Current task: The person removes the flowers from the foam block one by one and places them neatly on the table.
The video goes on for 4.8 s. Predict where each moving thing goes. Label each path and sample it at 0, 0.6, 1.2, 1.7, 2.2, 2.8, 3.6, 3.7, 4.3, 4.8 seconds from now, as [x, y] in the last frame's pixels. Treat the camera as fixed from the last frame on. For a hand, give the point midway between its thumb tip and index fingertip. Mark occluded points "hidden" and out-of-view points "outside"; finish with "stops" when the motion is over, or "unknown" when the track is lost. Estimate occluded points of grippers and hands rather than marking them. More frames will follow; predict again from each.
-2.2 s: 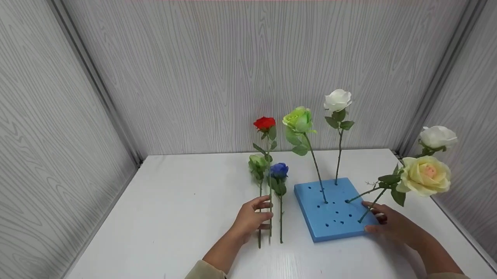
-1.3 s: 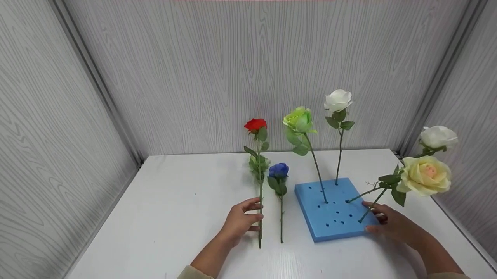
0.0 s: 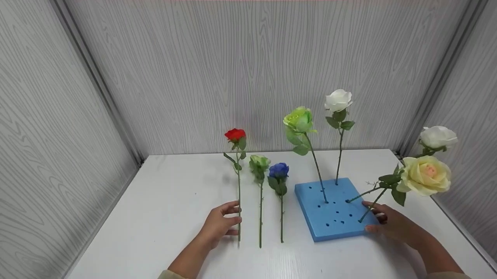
red rose: [238, 169] [236, 176] [238, 182] stops
left hand: [238, 206] [234, 209] [234, 213] [234, 217] [234, 220] [235, 221] [235, 220] [235, 218] [244, 202] [258, 196]

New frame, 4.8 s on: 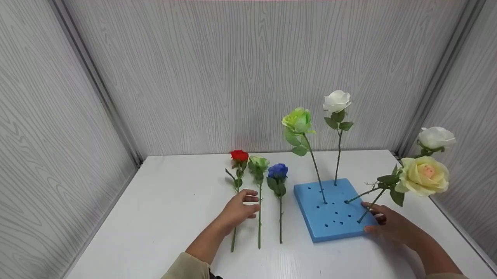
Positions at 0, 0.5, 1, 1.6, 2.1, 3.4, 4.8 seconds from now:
light green rose: [310, 148] [310, 148] [310, 148] [310, 148] [310, 148] [313, 153] [298, 149]
left hand: [257, 196] [284, 192] [303, 192] [315, 191] [318, 190] [322, 189] [315, 180]

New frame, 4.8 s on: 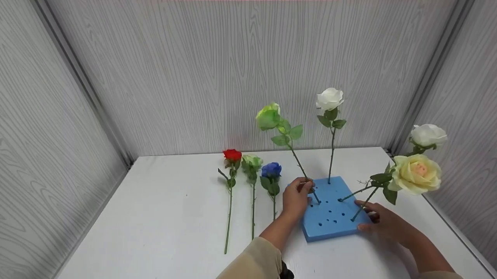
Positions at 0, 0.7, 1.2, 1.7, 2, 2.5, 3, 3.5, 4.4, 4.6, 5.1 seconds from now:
light green rose: [291, 147] [295, 141] [297, 143] [296, 147] [294, 152] [290, 156] [282, 156] [276, 158] [259, 162] [256, 163] [246, 166]
left hand: [309, 179] [305, 178] [304, 180] [301, 180] [299, 183] [293, 187] [283, 188] [276, 190] [256, 193] [253, 195] [243, 197]

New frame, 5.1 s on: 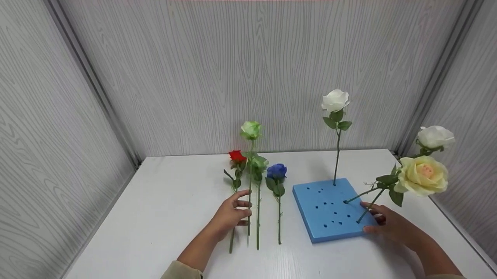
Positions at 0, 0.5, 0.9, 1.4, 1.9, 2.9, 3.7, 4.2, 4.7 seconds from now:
light green rose: [251, 167] [241, 170] [235, 173] [225, 176] [216, 181] [212, 190] [212, 191] [206, 190] [206, 190]
left hand: [248, 197] [239, 199] [232, 201] [222, 204] [214, 208] [208, 214] [206, 216] [205, 216] [209, 209]

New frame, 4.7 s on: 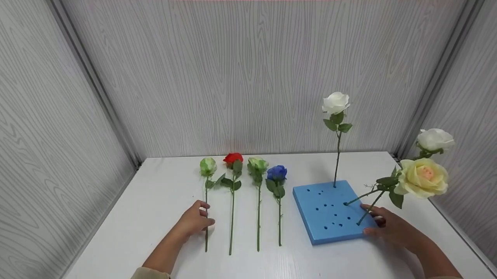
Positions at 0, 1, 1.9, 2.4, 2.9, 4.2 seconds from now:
left hand: [210, 211] [249, 196] [289, 198] [311, 201] [325, 204] [342, 202]

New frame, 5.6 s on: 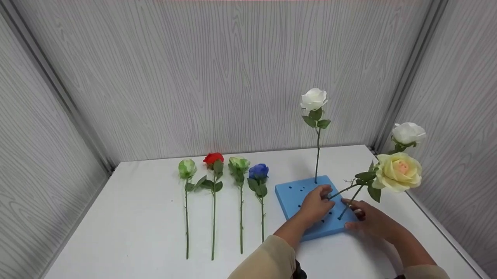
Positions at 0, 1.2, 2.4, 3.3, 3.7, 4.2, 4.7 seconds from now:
large pale yellow rose: [371, 180] [358, 172] [346, 164] [329, 141] [322, 143] [309, 149] [299, 153]
left hand: [330, 190] [330, 189] [328, 182] [316, 179] [309, 182] [299, 186] [288, 192]

